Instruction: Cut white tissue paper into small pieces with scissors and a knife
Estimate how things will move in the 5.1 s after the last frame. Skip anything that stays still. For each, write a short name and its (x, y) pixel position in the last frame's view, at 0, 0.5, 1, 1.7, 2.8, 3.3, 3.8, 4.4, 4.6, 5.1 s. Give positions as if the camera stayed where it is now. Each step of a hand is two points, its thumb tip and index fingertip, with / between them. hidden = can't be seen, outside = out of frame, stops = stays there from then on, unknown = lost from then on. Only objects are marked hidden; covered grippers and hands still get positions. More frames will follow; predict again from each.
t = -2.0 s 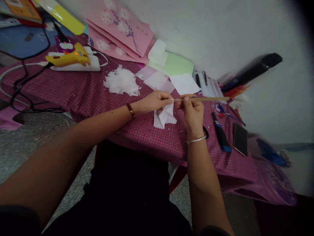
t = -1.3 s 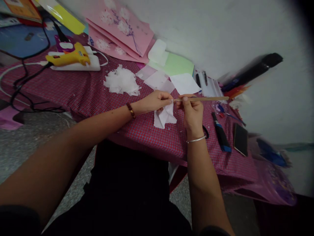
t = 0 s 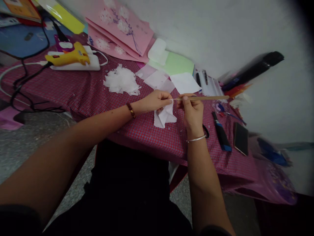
left hand: (172, 103)/(170, 107) (172, 102)/(169, 107) (171, 104)/(168, 108) (170, 103)/(168, 107) (170, 103)/(168, 107) (169, 104)/(170, 106) (170, 103)/(169, 107) (169, 103)/(169, 107) (168, 104)/(170, 105) (165, 99)/(168, 94)

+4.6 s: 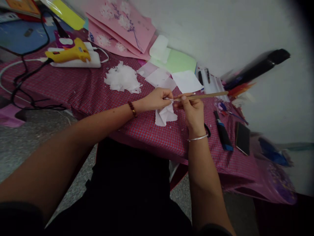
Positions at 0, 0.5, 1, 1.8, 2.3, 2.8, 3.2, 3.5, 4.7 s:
white tissue paper sheet: (166, 111) (166, 111) (166, 113) (170, 111) (197, 98) (178, 134) (191, 136) (190, 115) (166, 128)
thin wooden knife: (202, 96) (202, 97) (201, 96) (208, 97) (240, 105) (241, 142) (236, 163) (212, 146) (208, 161)
left hand: (170, 102)/(171, 104) (167, 97)/(170, 93) (174, 102)/(171, 105) (173, 96)/(172, 98) (207, 84)/(208, 87) (184, 128)/(185, 131) (201, 128)/(202, 132) (194, 100)/(197, 99) (177, 138)/(176, 142)
right hand: (182, 94)/(178, 98) (185, 93)/(182, 97) (185, 93)/(181, 97) (196, 92)/(193, 94) (231, 94)/(221, 97) (214, 133)/(206, 135) (219, 151)/(212, 148) (198, 138)/(191, 135) (200, 152)/(193, 151)

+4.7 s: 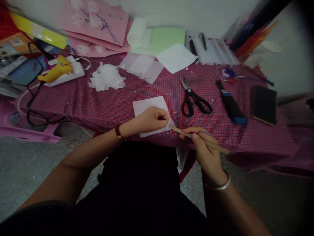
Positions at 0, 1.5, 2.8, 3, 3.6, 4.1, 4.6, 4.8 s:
thin wooden knife: (200, 140) (195, 139) (185, 147) stops
left hand: (165, 123)/(165, 127) (164, 123)/(164, 125) (153, 136)/(156, 136) (154, 133)/(159, 130) (155, 134)/(161, 131) (157, 134)/(163, 131) stops
right hand: (191, 132)/(183, 132) (185, 132)/(179, 133) (181, 149)/(177, 146) (181, 150)/(178, 147) (183, 151)/(179, 148) (183, 149)/(181, 149) stops

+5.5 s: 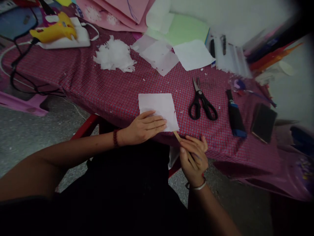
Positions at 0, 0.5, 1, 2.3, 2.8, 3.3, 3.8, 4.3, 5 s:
thin wooden knife: (186, 149) (186, 150) (183, 150) (191, 149) (191, 149) (192, 148) (191, 148) (192, 148) (191, 145)
left hand: (158, 131)/(165, 128) (157, 131)/(165, 130) (158, 130)/(155, 129) (170, 124)/(165, 127) (168, 120)/(164, 125) (170, 124)/(165, 130) (168, 120)/(163, 126) (166, 120)/(161, 125) (171, 126)/(165, 130)
right hand: (182, 147)/(180, 146) (181, 147)/(180, 146) (178, 149)/(177, 147) (186, 149)/(186, 149) (187, 148)/(185, 147) (187, 148)/(187, 148) (186, 147)/(186, 147) (187, 148)/(186, 148) (187, 145)/(185, 144)

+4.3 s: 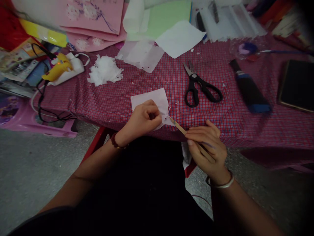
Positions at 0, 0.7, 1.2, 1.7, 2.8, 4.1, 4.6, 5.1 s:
white tissue paper sheet: (152, 108) (150, 110) (151, 110) (152, 110) (150, 111) (152, 111) (150, 108) (159, 120)
thin wooden knife: (193, 140) (191, 137) (190, 136) (192, 137) (199, 143) (197, 143) (204, 137) (210, 141)
left hand: (159, 116)/(155, 122) (165, 121)/(160, 127) (166, 122)/(161, 127) (171, 127)/(169, 121) (169, 119)/(162, 120) (164, 122)/(165, 127) (166, 111)/(163, 116) (181, 117)/(174, 121)
right hand: (188, 141)/(186, 140) (187, 138)/(184, 137) (186, 137)/(183, 136) (188, 135)/(184, 133) (195, 141)/(192, 145) (195, 141)/(192, 145) (206, 137)/(201, 141) (206, 139)/(202, 141)

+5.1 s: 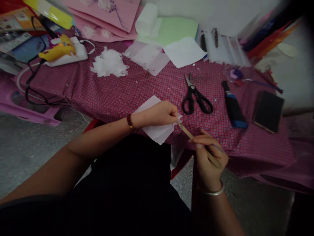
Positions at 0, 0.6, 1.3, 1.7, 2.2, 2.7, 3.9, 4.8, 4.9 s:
white tissue paper sheet: (157, 121) (155, 120) (141, 60) (138, 67) (147, 72) (145, 69) (147, 72) (149, 71) (148, 68)
thin wooden knife: (199, 145) (221, 131) (172, 75) (151, 51) (163, 58) (165, 67) (167, 65) (165, 70) (165, 69)
left hand: (177, 121)/(171, 123) (172, 108)/(168, 111) (137, 31)/(134, 35) (144, 44)/(139, 50) (154, 57)/(151, 61) (151, 56)/(146, 61) (151, 59)/(147, 61) (155, 58)/(150, 63) (154, 58)/(151, 61)
right hand: (196, 143)/(192, 144) (234, 145)/(218, 137) unknown

